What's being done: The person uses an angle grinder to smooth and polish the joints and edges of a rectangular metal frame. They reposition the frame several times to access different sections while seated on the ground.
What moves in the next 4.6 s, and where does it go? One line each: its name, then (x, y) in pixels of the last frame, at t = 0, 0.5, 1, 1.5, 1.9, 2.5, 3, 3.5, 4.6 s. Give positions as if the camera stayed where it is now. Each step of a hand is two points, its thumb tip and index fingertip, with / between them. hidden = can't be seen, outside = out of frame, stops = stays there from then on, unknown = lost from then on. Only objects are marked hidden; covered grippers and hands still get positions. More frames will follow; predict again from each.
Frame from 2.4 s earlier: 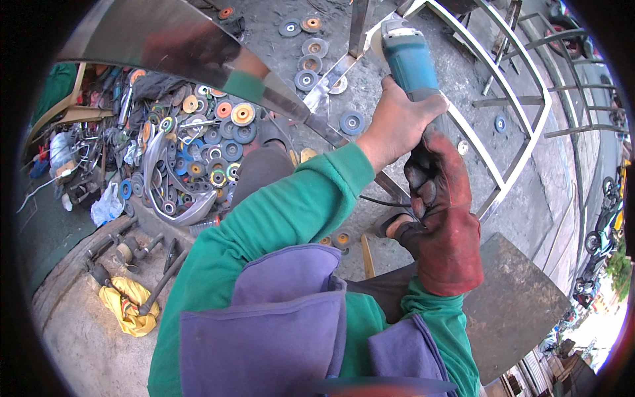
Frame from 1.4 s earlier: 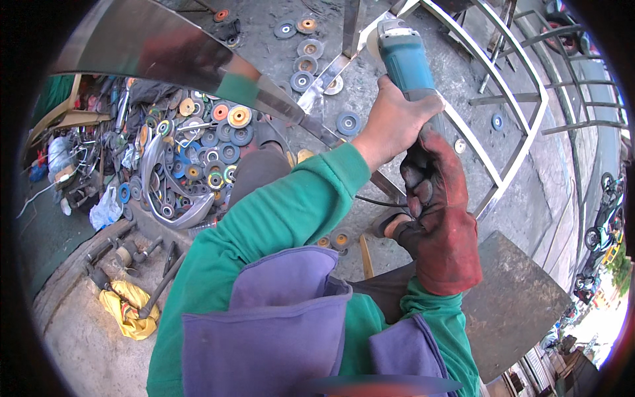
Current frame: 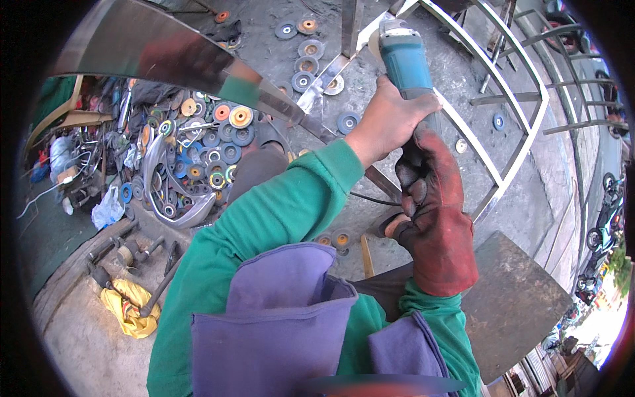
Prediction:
teal angle grinder: (409, 73) (411, 74) (410, 73) (418, 74) (411, 75) (409, 74) (425, 95) (394, 126) (374, 198)
stainless steel chair frame: (357, 46) (357, 46) (357, 46) (357, 46) (357, 46) (357, 46) (357, 46) (357, 46) (322, 70)
left hand: (435, 101)/(422, 94) (437, 103)/(423, 94) (438, 102)/(418, 90) (444, 107)/(425, 91) (439, 104)/(417, 90) (436, 103)/(412, 87) (453, 124)/(439, 109) (413, 156)/(405, 128) (380, 234)/(382, 195)
right hand: (421, 133)/(407, 155) (425, 129)/(410, 152) (426, 132)/(412, 150) (422, 143)/(415, 144) (420, 163)/(419, 143) (419, 130)/(407, 149) (398, 162)/(396, 155) (388, 203)/(440, 170) (338, 234)/(356, 219)

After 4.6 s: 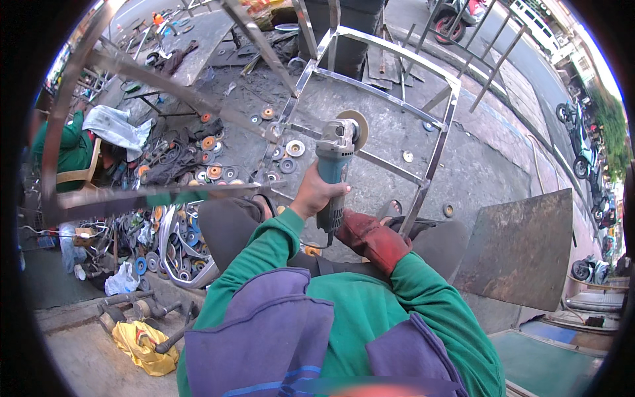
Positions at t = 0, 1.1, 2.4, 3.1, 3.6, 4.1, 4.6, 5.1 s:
teal angle grinder: (334, 167) (317, 128) (314, 123) (314, 112) stops
stainless steel chair frame: (285, 123) (285, 134) (288, 136) (293, 129) (295, 128) stops
left hand: (349, 188)/(340, 166) (329, 142)/(316, 127) (324, 135)/(309, 121) (324, 123)/(308, 114) stops
right hand: (332, 233)/(343, 223) (329, 256)/(338, 255) stops

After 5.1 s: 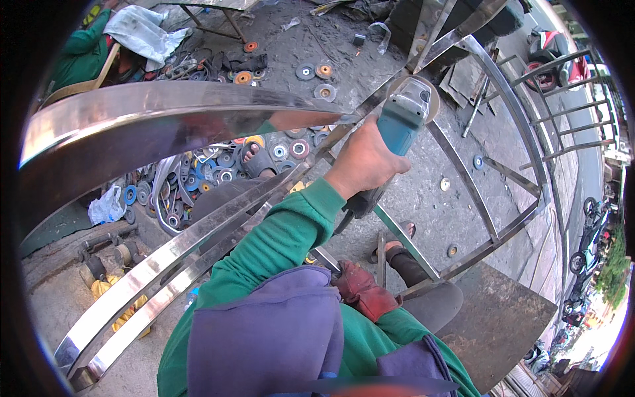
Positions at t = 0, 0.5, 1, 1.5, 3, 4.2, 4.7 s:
teal angle grinder: (395, 134) (396, 136) (397, 141) (399, 141) (404, 135) (402, 137) (403, 147)
left hand: (405, 163)/(384, 130) (405, 165)/(385, 131) (406, 169)/(385, 137) (408, 170)/(388, 138) (415, 166)/(391, 134) (412, 165)/(389, 135) (411, 178)/(394, 142)

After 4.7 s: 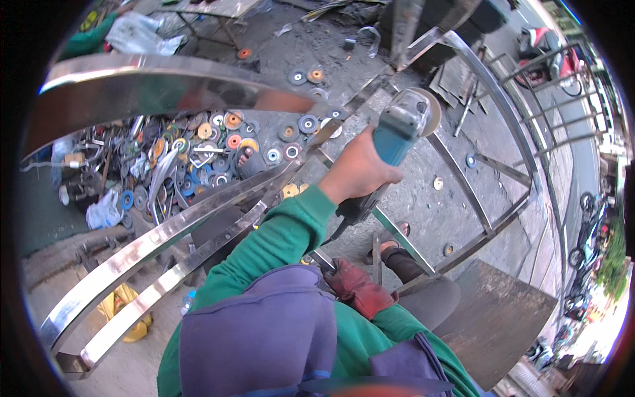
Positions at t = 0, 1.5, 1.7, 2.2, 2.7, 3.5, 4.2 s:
teal angle grinder: (390, 145) (378, 208) (363, 212) (234, 163) (200, 144) (189, 148) (191, 149)
stainless steel chair frame: (345, 112) (392, 125) (392, 125) (392, 125) (375, 106) (354, 99) (347, 90)
left hand: (398, 175)/(381, 140) (384, 244)/(387, 201) (370, 248)/(372, 207) (257, 182)/(249, 149) (216, 146)/(214, 136) (203, 148)/(210, 141) (206, 148)/(208, 141)
right hand: (323, 273)/(331, 268) (386, 208)/(399, 196) (422, 205)/(440, 201) (447, 207)/(440, 206) (455, 199)/(449, 201) (468, 180)/(469, 190) (467, 168)/(458, 162)

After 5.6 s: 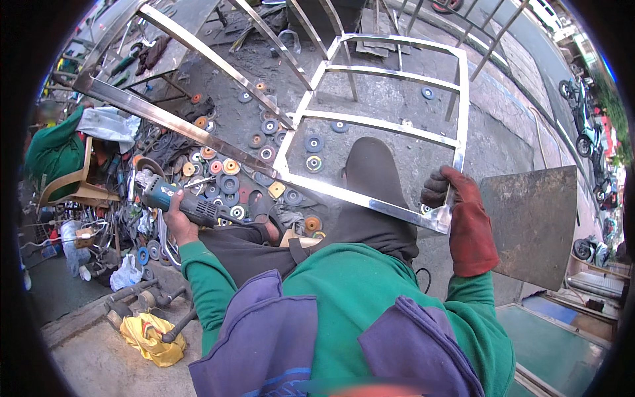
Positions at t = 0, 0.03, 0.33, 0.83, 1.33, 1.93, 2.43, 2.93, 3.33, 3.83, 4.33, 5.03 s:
teal angle grinder: (171, 198) (171, 200) (173, 203) (113, 219) (46, 145) (43, 126) (45, 118) (45, 121) (45, 127) (46, 140) (48, 141) hidden
stainless steel chair frame: (301, 113) (301, 114) (284, 115) (272, 121) (297, 122) (305, 122) stops
left hand: (179, 192)/(178, 189) (179, 193)/(178, 189) (181, 197)/(179, 194) (134, 213)/(113, 208) unknown
right hand: (446, 169)/(446, 180) (445, 169)/(446, 180) (433, 155)/(441, 118) (414, 150)/(414, 138) (423, 151)/(426, 147) stops

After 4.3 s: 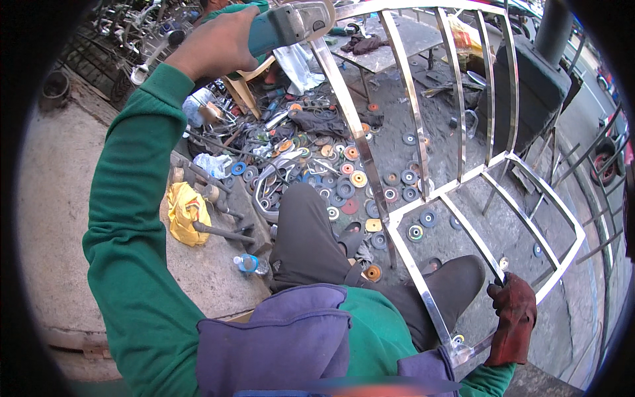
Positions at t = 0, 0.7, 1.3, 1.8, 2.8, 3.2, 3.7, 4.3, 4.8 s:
teal angle grinder: (263, 33) (247, 17) (264, 17) (268, 21) (291, 68) (354, 139) (400, 113) (385, 48) (386, 45)
left hand: (258, 60)/(246, 19) (243, 47)/(230, 5) (253, 47)/(246, 11) (251, 48)/(252, 8) (311, 95)/(299, 66) (370, 156)/(365, 143) (410, 139)/(395, 110) (397, 74)/(377, 72) (398, 69)/(378, 67)
right hand: (497, 290)/(504, 283) (497, 290)/(503, 285) (497, 291)/(505, 283) (494, 290)/(503, 285) (486, 279)/(502, 266) (483, 270)/(505, 241) (468, 259)/(481, 225) (462, 252)/(473, 224) (463, 256)/(472, 229)

